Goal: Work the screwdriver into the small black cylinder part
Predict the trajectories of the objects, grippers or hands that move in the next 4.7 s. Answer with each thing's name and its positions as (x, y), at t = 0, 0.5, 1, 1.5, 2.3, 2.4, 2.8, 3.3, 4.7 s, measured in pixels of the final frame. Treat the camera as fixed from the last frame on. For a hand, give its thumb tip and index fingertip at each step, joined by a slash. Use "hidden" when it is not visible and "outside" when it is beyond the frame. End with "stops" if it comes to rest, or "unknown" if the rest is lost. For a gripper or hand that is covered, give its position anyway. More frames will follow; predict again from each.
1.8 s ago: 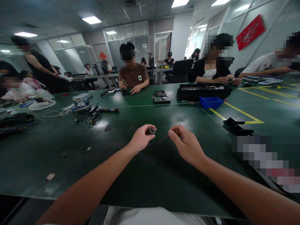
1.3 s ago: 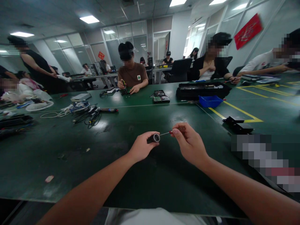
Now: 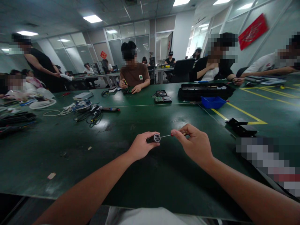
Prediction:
right hand: (172, 131)/(178, 137) (173, 131)/(173, 130) (173, 132)/(172, 135) (173, 133)/(170, 138) (173, 132)/(169, 127) (173, 132)/(169, 127) (173, 132)/(171, 126) (173, 131)/(172, 129) (170, 136)/(167, 137)

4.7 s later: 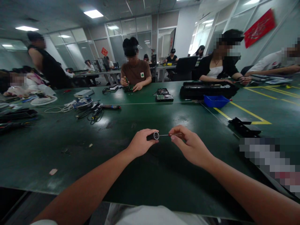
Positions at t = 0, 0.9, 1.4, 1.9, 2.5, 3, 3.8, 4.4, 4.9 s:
small red-handled screwdriver: (170, 135) (171, 136) (171, 136) (172, 135) (175, 130) (174, 131) (173, 133) (173, 133) (176, 130)
right hand: (172, 135)/(169, 135) (172, 131)/(169, 130) (172, 132)/(169, 128) (173, 132)/(172, 129) (178, 124)/(176, 127) (175, 125)/(173, 129) (174, 129)/(170, 127) (176, 127)/(170, 124) (180, 121)/(178, 126)

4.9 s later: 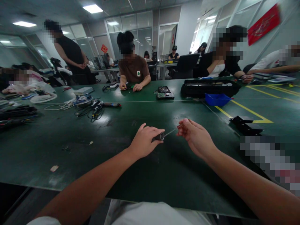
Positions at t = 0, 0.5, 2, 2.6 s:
right hand: (182, 119)/(179, 124) (179, 122)/(176, 124) (174, 128)/(172, 129) (187, 123)/(184, 120)

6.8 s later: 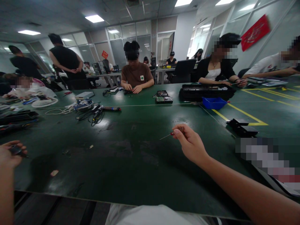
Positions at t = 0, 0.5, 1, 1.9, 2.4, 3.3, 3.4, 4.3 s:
small black cylinder with silver rim: hidden hidden (29, 141) (140, 123) (152, 136) (154, 138) stops
right hand: (174, 130)/(171, 131) (174, 130)/(172, 131) (174, 130)/(171, 132) (177, 129)/(174, 129) (175, 131)/(172, 129) (171, 130)/(175, 137) (171, 131)/(174, 136) (173, 132)/(169, 126)

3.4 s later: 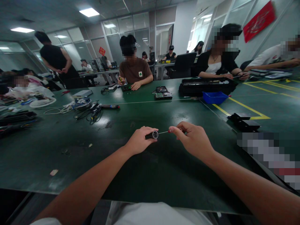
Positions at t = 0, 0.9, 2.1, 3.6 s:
left hand: (156, 140)/(159, 131) (156, 141)/(159, 132) (155, 140)/(159, 129) (158, 139)/(157, 137)
right hand: (170, 128)/(173, 133) (172, 129)/(168, 123) (173, 126)/(171, 129) (173, 127)/(171, 129)

